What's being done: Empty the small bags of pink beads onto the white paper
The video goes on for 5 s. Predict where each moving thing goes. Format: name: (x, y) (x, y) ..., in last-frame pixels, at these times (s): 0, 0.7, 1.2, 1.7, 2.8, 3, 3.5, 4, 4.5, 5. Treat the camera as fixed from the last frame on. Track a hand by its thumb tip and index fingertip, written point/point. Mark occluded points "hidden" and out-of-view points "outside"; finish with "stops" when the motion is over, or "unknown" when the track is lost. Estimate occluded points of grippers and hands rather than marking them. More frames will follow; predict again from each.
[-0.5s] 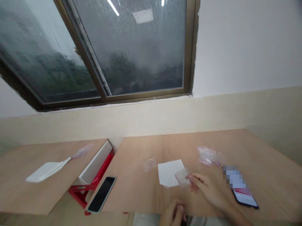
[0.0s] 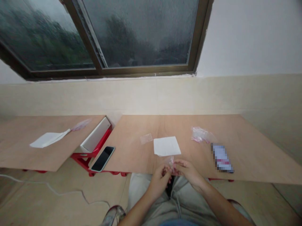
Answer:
small clear bead bag: (171, 165) (171, 168) (170, 170) (169, 169) (172, 169) (170, 168) (164, 159) (165, 144) (162, 145) (150, 138)
left hand: (172, 169)/(171, 173) (172, 165)/(169, 172) (170, 165)/(171, 175) (171, 169)/(171, 173) (177, 176)/(174, 157) (176, 174)/(173, 159) (168, 160)/(167, 154) (166, 147)/(165, 142) (165, 147)/(165, 142) (154, 129)/(157, 132)
right hand: (174, 166)/(171, 166) (170, 169)/(171, 172) (170, 170)/(171, 175) (170, 169)/(172, 173) (175, 166)/(176, 169) (176, 164)/(178, 167) (179, 155)/(179, 158) (169, 149)/(168, 137) (167, 149)/(168, 139) (169, 146)/(171, 135)

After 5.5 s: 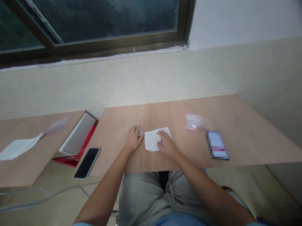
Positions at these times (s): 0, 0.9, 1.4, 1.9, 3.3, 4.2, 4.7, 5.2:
small clear bead bag: hidden (190, 120) (176, 136) (162, 173) (160, 174) (158, 172) (157, 175) (160, 171)
left hand: (144, 134)/(140, 126) (137, 131)/(136, 125) (154, 161)/(157, 165) (163, 172)/(159, 175) (161, 170)/(164, 176) (154, 167)/(152, 170) (167, 194)/(165, 167) (165, 179)/(163, 161)
right hand: (160, 143)/(157, 133) (195, 121)/(193, 119) (180, 133)/(178, 136) (160, 169)/(162, 169) (160, 166)/(162, 173) (158, 171)/(163, 173) (160, 168)/(159, 170) (161, 166)/(159, 169)

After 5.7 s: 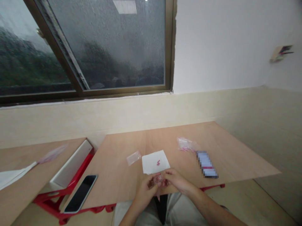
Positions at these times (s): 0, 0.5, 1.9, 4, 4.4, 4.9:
small clear bead bag: (159, 181) (155, 184) (154, 163) (137, 156) stops
small clear bead bag: hidden hidden hidden (183, 142) (162, 181) (160, 180)
left hand: (161, 183)/(162, 175) (158, 177)/(161, 175) (157, 165)/(157, 157) (151, 166)/(152, 164) (165, 183)/(164, 183) (162, 177)/(163, 187)
right hand: (161, 176)/(160, 181) (160, 181)/(160, 184) (158, 167)/(155, 156) (186, 143)/(185, 141) (165, 184)/(163, 184) (161, 183)/(160, 186)

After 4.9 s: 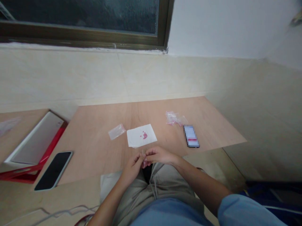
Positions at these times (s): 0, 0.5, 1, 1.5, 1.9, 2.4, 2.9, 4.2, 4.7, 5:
small clear bead bag: (143, 158) (146, 161) (145, 157) (146, 155) (145, 156) (141, 153) (137, 138) (123, 131) (118, 132) (118, 132)
left hand: (146, 154)/(146, 163) (147, 161)/(148, 169) (144, 157)/(144, 163) (141, 159)/(142, 157) (149, 163)/(146, 149) (142, 155)/(142, 150) (137, 141)/(137, 134) (127, 134)/(123, 126) (128, 134)/(123, 124) (123, 132)/(113, 122)
right hand: (145, 161)/(143, 163) (146, 163)/(148, 164) (147, 158)/(148, 158) (150, 156)/(151, 157) (150, 155)/(152, 157) (150, 148)/(151, 149) (141, 143)/(138, 131) (141, 134)/(140, 128) (172, 117)/(172, 114) (171, 116)/(172, 118)

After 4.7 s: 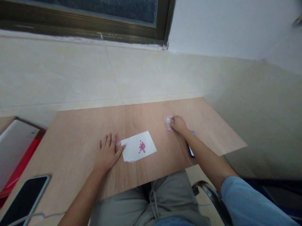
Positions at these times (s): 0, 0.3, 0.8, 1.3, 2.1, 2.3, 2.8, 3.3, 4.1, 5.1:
small clear bead bag: (168, 122) (170, 124) (149, 174) (144, 186) (149, 179) (149, 183) (141, 179) (141, 182) (140, 181) (137, 150)
left hand: (124, 147)/(116, 134) (117, 146)/(104, 134) (147, 174)/(145, 181) (143, 172)/(146, 182) (142, 180)/(141, 173) (153, 190)/(148, 167) (144, 177)/(143, 170) (147, 180)/(143, 165) (148, 179)/(144, 166) (137, 155)/(136, 145)
right hand: (173, 123)/(173, 119) (173, 123)/(173, 125) (154, 166)/(153, 166) (145, 184)/(146, 184) (151, 174)/(152, 176) (150, 178)/(151, 180) (150, 172)/(152, 175) (147, 178)/(148, 176) (147, 177)/(145, 174) (139, 155)/(138, 141)

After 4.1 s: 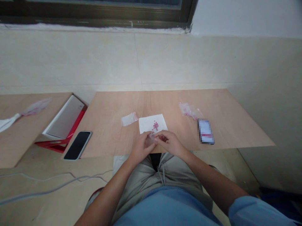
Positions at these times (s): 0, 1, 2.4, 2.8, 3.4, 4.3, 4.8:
small clear bead bag: (150, 139) (149, 124) (133, 117) (129, 118) stops
small clear bead bag: hidden hidden hidden (196, 109) (191, 107) (156, 143) (155, 149)
left hand: (156, 143)/(155, 134) (149, 128)/(150, 121) (137, 120)/(134, 111) (137, 119)/(136, 112) (142, 123)/(141, 118) (159, 144)/(156, 148) (156, 149)/(157, 152)
right hand: (156, 139)/(155, 138) (152, 129)/(151, 117) (157, 120)/(157, 111) (199, 103)/(201, 102) (193, 102)/(192, 106) (155, 143)/(157, 145) (156, 146)/(157, 148)

